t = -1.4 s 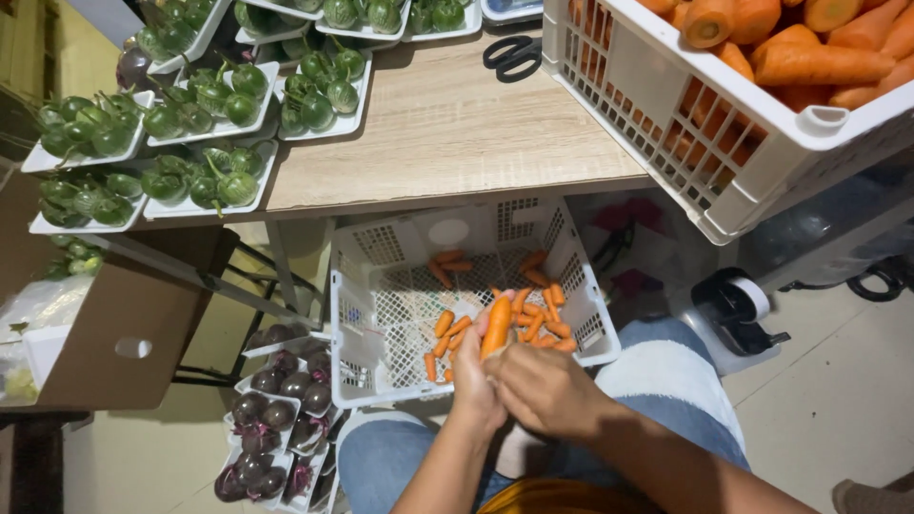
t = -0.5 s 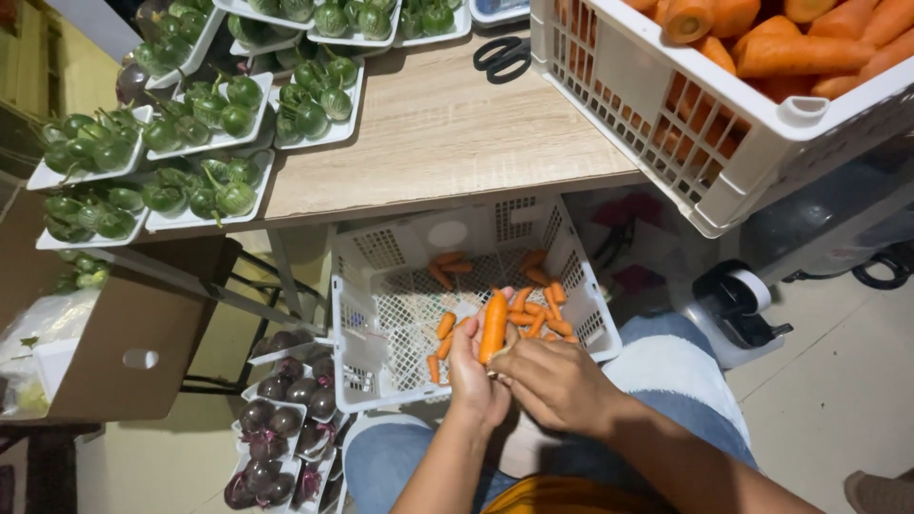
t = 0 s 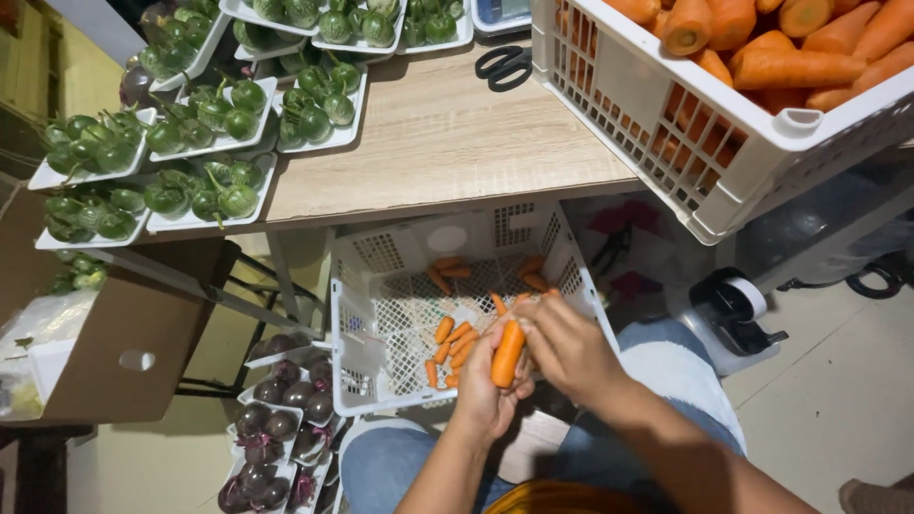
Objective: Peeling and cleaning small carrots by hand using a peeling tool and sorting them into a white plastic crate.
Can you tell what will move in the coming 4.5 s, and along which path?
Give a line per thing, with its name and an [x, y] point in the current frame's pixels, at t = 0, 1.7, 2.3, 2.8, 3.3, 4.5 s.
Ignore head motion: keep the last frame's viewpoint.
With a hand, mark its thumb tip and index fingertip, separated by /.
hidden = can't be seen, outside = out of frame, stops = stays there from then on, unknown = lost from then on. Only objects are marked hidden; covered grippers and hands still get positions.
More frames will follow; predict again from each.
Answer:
small orange carrot: [507, 353] [483, 333] [472, 336] [654, 72] hidden hidden
beige scrubbing cloth: [546, 388] [502, 419] hidden hidden hidden [593, 351]
left hand: [500, 326]/[527, 306] [467, 320]/[494, 305] [481, 326]/[484, 300] [648, 78]/[634, 44] outside [489, 317]/[488, 298]
right hand: [527, 326]/[517, 311] [491, 384]/[478, 386] [498, 364]/[502, 368] unknown

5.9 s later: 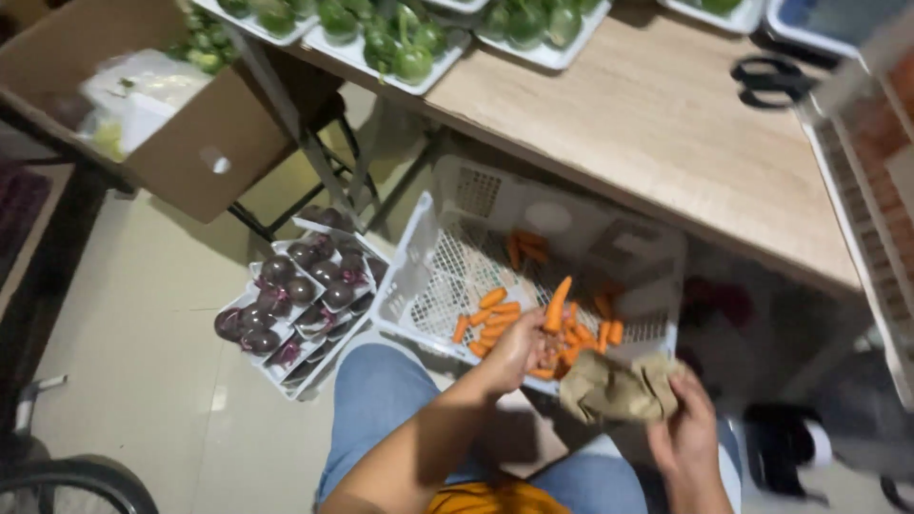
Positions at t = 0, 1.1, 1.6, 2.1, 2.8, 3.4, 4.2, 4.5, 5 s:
small tapered carrot: [557, 304] [623, 357] [637, 379] [618, 378] [608, 392] [604, 386] [609, 390] [610, 361] [610, 383]
beige scrubbing cloth: [618, 388] [691, 415] [679, 370] [689, 384] [649, 375] [636, 377] [655, 372] [609, 396] [708, 378]
left hand: [545, 317]/[569, 315] [594, 369]/[618, 349] [615, 397]/[650, 363] [609, 377]/[641, 365] [598, 374]/[628, 357] [600, 366]/[630, 362] [612, 366]/[639, 369] [595, 359]/[625, 338] [601, 360]/[648, 366]
right hand: [672, 377]/[661, 363] [619, 389]/[611, 377] [701, 364]/[686, 349] [682, 381]/[681, 364] [643, 389]/[637, 379] [648, 386]/[637, 371] [657, 381]/[651, 366] [615, 410]/[597, 402] [707, 374]/[696, 364]

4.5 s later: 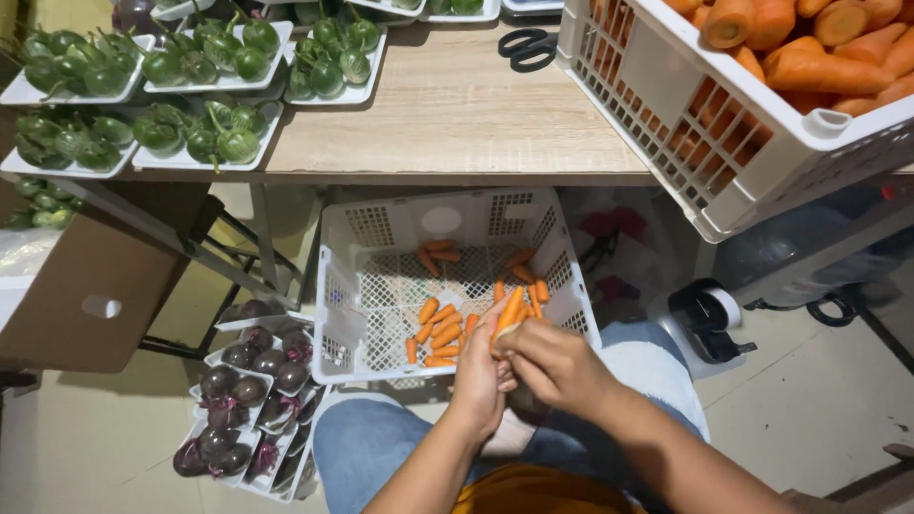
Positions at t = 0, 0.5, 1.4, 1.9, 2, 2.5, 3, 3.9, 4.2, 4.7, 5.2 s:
small tapered carrot: [508, 316] [511, 333] [520, 332] [516, 347] [504, 315] [506, 315] [509, 343] [508, 329] [508, 349] [501, 339] [509, 344]
beige scrubbing cloth: [504, 343] [572, 292] [547, 376] [532, 322] [518, 398] [506, 363] [565, 311] [514, 360] [524, 390] [539, 361] [549, 354]
left hand: [494, 320]/[514, 291] [494, 318]/[534, 304] [511, 322]/[533, 307] [505, 322]/[525, 319] [492, 319]/[512, 301] [496, 318]/[518, 291] [493, 324]/[534, 317] [505, 326]/[520, 330] [503, 330]/[524, 317] [493, 328]/[516, 311] [500, 327]/[534, 313]
right hand: [513, 352]/[498, 352] [570, 288]/[560, 285] [535, 324]/[538, 331] [525, 326]/[516, 319] [517, 351]/[505, 346] [509, 355]/[500, 352] [558, 306]/[560, 290] [516, 350]/[501, 349] [522, 338]/[514, 334] [528, 349]/[525, 342] [546, 316]/[541, 311]

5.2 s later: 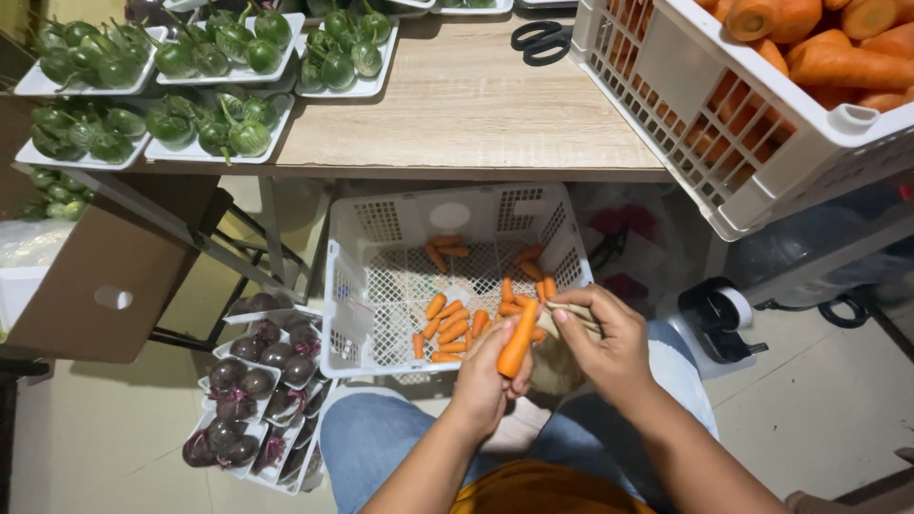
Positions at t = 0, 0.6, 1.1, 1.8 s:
beige scrubbing cloth: [560, 350] [539, 352] [521, 355] [517, 374]
left hand: [510, 323]/[544, 309] [515, 320]/[538, 308] [494, 310]/[523, 297] [504, 315]/[534, 301]
right hand: [557, 312]/[552, 307] [530, 331]/[521, 323] [517, 362]/[507, 360] [513, 366]/[501, 365]

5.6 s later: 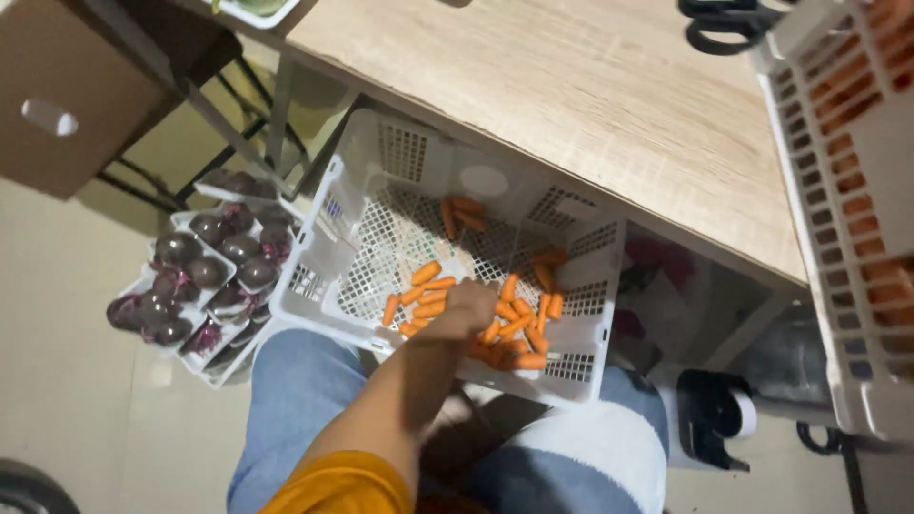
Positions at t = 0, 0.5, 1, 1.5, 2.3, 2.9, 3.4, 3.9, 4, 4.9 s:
small curved carrot: hidden hidden [504, 316] [515, 325] [540, 375] [538, 403] [536, 408] [523, 415] [522, 414] [522, 401]
beige scrubbing cloth: hidden hidden [693, 477] [553, 409] [605, 438] [541, 480] [528, 481] [529, 483] [528, 484] [548, 471]
left hand: [495, 302]/[493, 289] [516, 304]/[515, 299] [489, 321]/[505, 320] [499, 334]/[532, 338] [510, 384]/[542, 371] [521, 437]/[520, 413] [520, 420]/[524, 404] [506, 394]/[508, 399] [499, 382]/[502, 394] [513, 432]/[532, 405]

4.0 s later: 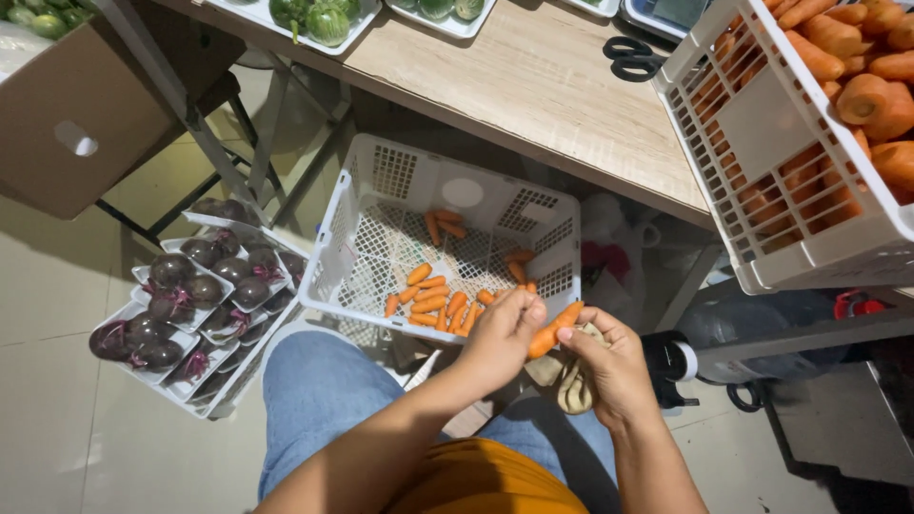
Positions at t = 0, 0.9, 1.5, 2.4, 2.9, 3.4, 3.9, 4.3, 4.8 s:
small curved carrot: [557, 327] [559, 310] [568, 320] [579, 321] [548, 338] [578, 312] [565, 313] [566, 331] [568, 327]
beige scrubbing cloth: [570, 376] [582, 365] [573, 373] [582, 369] [588, 332] [563, 359] [552, 359] [628, 333] [574, 360]
left hand: [537, 306]/[538, 318] [558, 330]/[565, 316] [553, 324]/[554, 317] [557, 326]/[564, 322] [546, 321]/[561, 341] [550, 320]/[574, 309] [538, 318]/[563, 309] [550, 324]/[583, 307] [546, 322]/[579, 310]
right hand: [559, 329]/[564, 323] [588, 316]/[586, 301] [565, 327]/[569, 328] [585, 319]/[582, 315] [595, 335]/[616, 297] [557, 349]/[556, 334] [543, 349]/[540, 340] [625, 316]/[626, 302] [563, 354]/[557, 345]

